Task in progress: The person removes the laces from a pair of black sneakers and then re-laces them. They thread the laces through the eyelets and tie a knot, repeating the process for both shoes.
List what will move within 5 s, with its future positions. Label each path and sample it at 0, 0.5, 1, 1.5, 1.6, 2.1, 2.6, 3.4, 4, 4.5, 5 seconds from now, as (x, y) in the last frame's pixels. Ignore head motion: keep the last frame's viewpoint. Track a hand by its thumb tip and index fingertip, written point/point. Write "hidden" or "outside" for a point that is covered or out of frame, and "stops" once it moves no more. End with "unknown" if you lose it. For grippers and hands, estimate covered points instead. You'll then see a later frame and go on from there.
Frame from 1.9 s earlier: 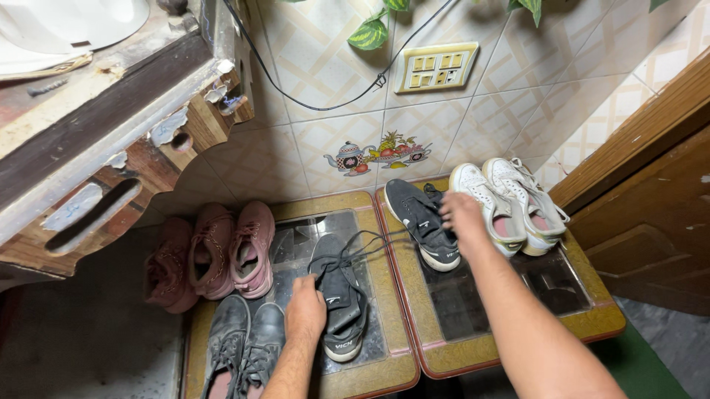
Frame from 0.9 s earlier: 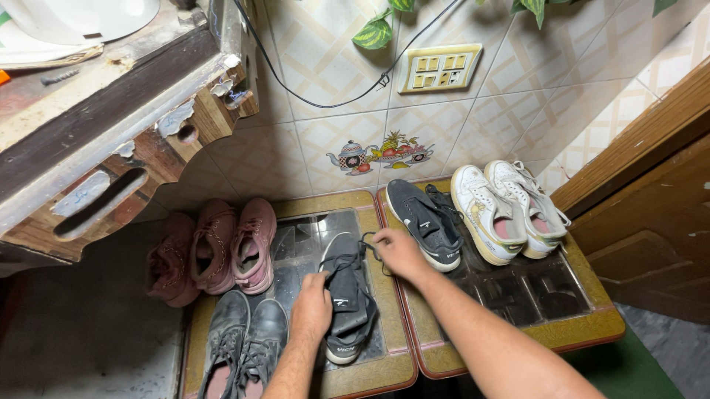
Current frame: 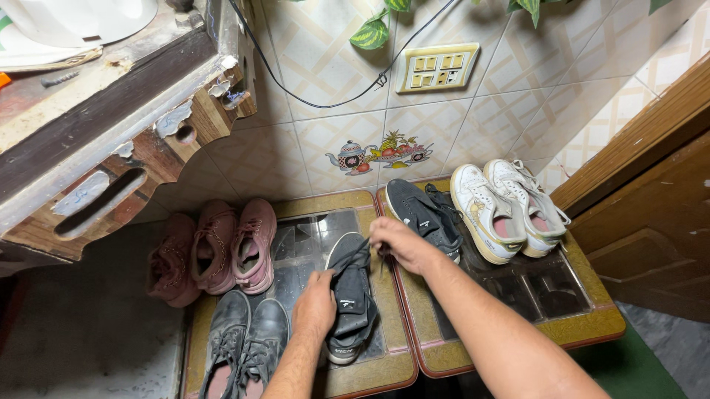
black shoelace: (366, 248) (377, 243) (373, 233) (361, 236) (367, 231) (384, 229) (371, 255) (383, 225) (356, 262) stops
left hand: (330, 292)/(333, 272) (326, 295)/(327, 276) (329, 296)/(330, 276) (331, 296)/(331, 275) (331, 296)/(331, 274) (328, 295)/(329, 275) (328, 293)/(327, 277) (321, 295)/(319, 277) stops
right hand: (373, 235)/(373, 235) (427, 189)/(437, 176) (356, 274)/(354, 266) (381, 200)/(375, 203) (401, 188)/(394, 190) (480, 135)/(474, 135) (381, 228)/(378, 218) (446, 191)/(447, 187) (362, 247)/(360, 243) (365, 242)/(361, 243) (359, 254)/(355, 248)

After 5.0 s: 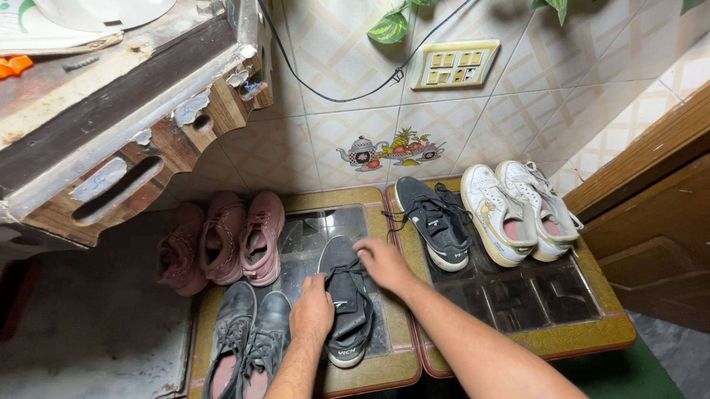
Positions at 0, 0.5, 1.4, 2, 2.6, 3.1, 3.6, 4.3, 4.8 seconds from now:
black sneaker with white sole: (346, 300) (348, 304) (350, 298) (344, 304) (341, 301) (343, 296) (370, 298) stops
black shoelace: (357, 262) (347, 264) (337, 234) (377, 241) (379, 237) (410, 223) (388, 227) (408, 237) (407, 226)
left hand: (325, 293)/(324, 276) (327, 295)/(325, 277) (329, 297)/(329, 278) (319, 292)/(320, 277) (320, 291)/(319, 275) (319, 289)/(319, 273) (408, 253)/(393, 227) (419, 203)/(423, 209) (352, 216)/(327, 216)
right hand: (363, 252)/(359, 246) (349, 261)/(351, 264) (345, 221)/(342, 210) (358, 273)/(357, 270) (343, 278)/(345, 265) (445, 201)/(444, 200) (401, 202)/(397, 202) (424, 216)/(408, 203) (434, 229)/(431, 233)

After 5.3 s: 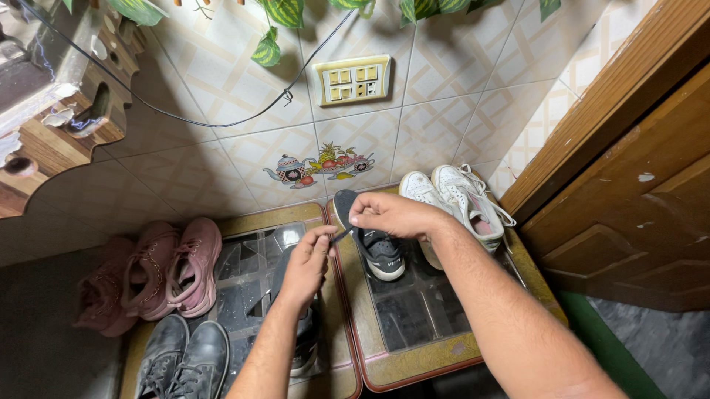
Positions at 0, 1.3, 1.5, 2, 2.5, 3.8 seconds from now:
black sneaker with white sole: (304, 321) (304, 321) (304, 321) (301, 306) (316, 259) (327, 245)
black shoelace: (341, 235) (328, 241) (329, 253) (349, 251) (346, 228) hidden
black sneaker with white sole: (371, 238) (371, 238) (371, 238) (371, 238) (371, 238) (368, 222)
left hand: (331, 237)/(336, 227) (323, 231)/(326, 236) (321, 232)/(328, 240) (294, 319)/(272, 299) (296, 272)/(290, 259) (308, 256)/(305, 244)
right hand: (349, 220)/(351, 223) (307, 262)/(310, 262) (314, 267)/(310, 256) (341, 252)/(341, 253) (340, 226)/(348, 220) (364, 261)/(355, 242)

